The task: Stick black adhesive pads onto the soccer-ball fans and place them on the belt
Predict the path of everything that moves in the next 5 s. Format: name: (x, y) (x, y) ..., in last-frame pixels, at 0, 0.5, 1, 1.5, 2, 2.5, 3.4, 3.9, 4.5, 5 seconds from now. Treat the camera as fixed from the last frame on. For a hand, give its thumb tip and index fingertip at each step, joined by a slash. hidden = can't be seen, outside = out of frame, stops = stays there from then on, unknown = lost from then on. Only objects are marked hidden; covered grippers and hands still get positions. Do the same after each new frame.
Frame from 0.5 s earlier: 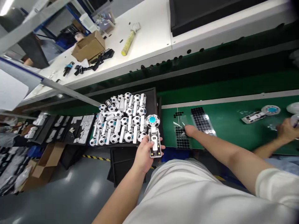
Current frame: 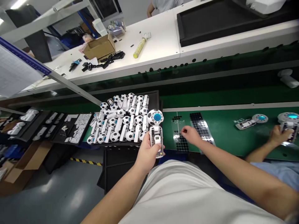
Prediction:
soccer-ball fan: (156, 131) (174, 156) (168, 168) (167, 157) (142, 172) (65, 185) (180, 90) (183, 91) stops
soccer-ball fan: hidden (145, 128) (145, 128) (145, 128) (145, 128) (145, 128) (146, 127) (142, 118) (148, 115) (158, 110)
left hand: (162, 143)/(157, 133) (173, 150)/(170, 137) (172, 153)/(171, 139) (171, 153)/(172, 140) (166, 153)/(168, 142) (151, 156)/(155, 143) (148, 134)/(142, 128) (146, 122)/(134, 115) (149, 123)/(145, 119) (166, 124)/(160, 115)
right hand: (181, 132)/(182, 133) (177, 143)/(176, 146) (174, 145)/(172, 148) (177, 147)/(172, 149) (170, 146)/(167, 148) (152, 146)/(157, 147) (181, 97)/(183, 97) (180, 117)/(182, 116) (179, 116)/(181, 115) (169, 118)/(168, 119)

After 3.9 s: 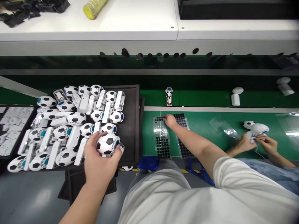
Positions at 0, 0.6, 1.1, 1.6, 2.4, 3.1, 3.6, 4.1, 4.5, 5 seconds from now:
soccer-ball fan: (108, 144) (121, 132) (134, 144) (138, 159) (139, 169) (158, 102) (167, 96) stops
soccer-ball fan: hidden hidden (107, 141) (107, 141) (107, 141) (107, 141) (108, 140) (104, 138) (117, 148) (132, 145)
left hand: (117, 144)/(96, 132) (124, 139)/(118, 131) (146, 156)/(139, 133) (147, 159)/(143, 135) (148, 161)/(146, 143) (113, 145)/(97, 133) (113, 149)/(105, 143) (113, 152)/(103, 147) (122, 161)/(118, 151) (139, 171)/(135, 148)
right hand: (163, 120)/(165, 118) (162, 119)/(164, 117) (152, 143)/(150, 143) (150, 150)/(146, 155) (149, 155)/(148, 159) (157, 103)/(158, 103) (161, 117)/(163, 117) (160, 122)/(162, 120) (158, 124)/(158, 122) (140, 159)/(138, 165)

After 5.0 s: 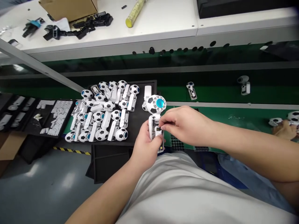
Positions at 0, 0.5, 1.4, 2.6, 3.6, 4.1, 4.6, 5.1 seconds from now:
soccer-ball fan: (156, 119) (156, 121) (167, 109) (201, 85) stops
soccer-ball fan: (148, 96) (148, 96) (148, 96) (146, 113) (159, 112) (158, 115) (159, 116) (154, 118)
left hand: (163, 136)/(157, 122) (162, 136)/(158, 124) (162, 120)/(150, 107) (151, 120)/(145, 119) (163, 131)/(160, 118) (162, 132)/(159, 120) (163, 135)/(161, 122) (158, 127)/(156, 124)
right hand: (164, 126)/(162, 131) (164, 128)/(163, 133) (165, 113)/(164, 111) (172, 112)/(175, 111) (167, 122)/(163, 126) (166, 124)/(162, 128) (165, 125)/(167, 130) (169, 115)/(170, 115)

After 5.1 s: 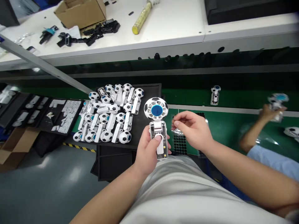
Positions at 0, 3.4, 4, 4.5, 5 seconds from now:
soccer-ball fan: (157, 126) (65, 122) stops
soccer-ball fan: hidden (142, 114) (174, 127) (177, 130) (171, 134)
left hand: (161, 135)/(160, 131) (143, 122)/(135, 114) (180, 146)/(172, 130) (184, 150)/(176, 133) (180, 153)/(174, 137)
right hand: (172, 123)/(173, 122) (175, 117)/(177, 116) (185, 134)/(178, 138) (184, 142)/(179, 145) (182, 149)/(181, 155)

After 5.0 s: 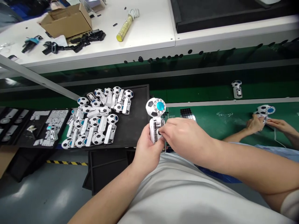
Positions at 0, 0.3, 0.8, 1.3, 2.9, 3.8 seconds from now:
soccer-ball fan: (156, 120) (156, 122) (170, 109) (180, 89) stops
soccer-ball fan: (111, 128) (111, 128) (111, 128) (117, 127) hidden (151, 124)
left hand: (166, 137)/(160, 126) (165, 137)/(160, 125) (125, 126)/(112, 121) (122, 133)/(119, 135) unknown
right hand: (168, 134)/(167, 139) (164, 130)/(164, 126) (169, 107)/(170, 106) (166, 112)/(168, 112) (166, 112)/(162, 111) (157, 135)/(156, 138)

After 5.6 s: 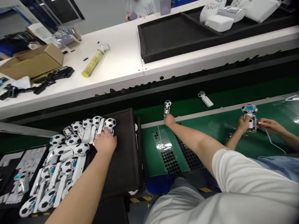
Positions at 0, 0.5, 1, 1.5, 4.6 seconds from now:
soccer-ball fan: (167, 109) (176, 107) (176, 107) (176, 107) hidden
soccer-ball fan: (109, 126) (107, 140) (105, 161) (141, 157) (202, 102)
soccer-ball fan: hidden hidden hidden (75, 165) (111, 148)
right hand: (160, 123)/(162, 121) (156, 133)/(158, 131) (154, 137)/(155, 136) (141, 202)/(135, 211) (162, 150)/(163, 145)

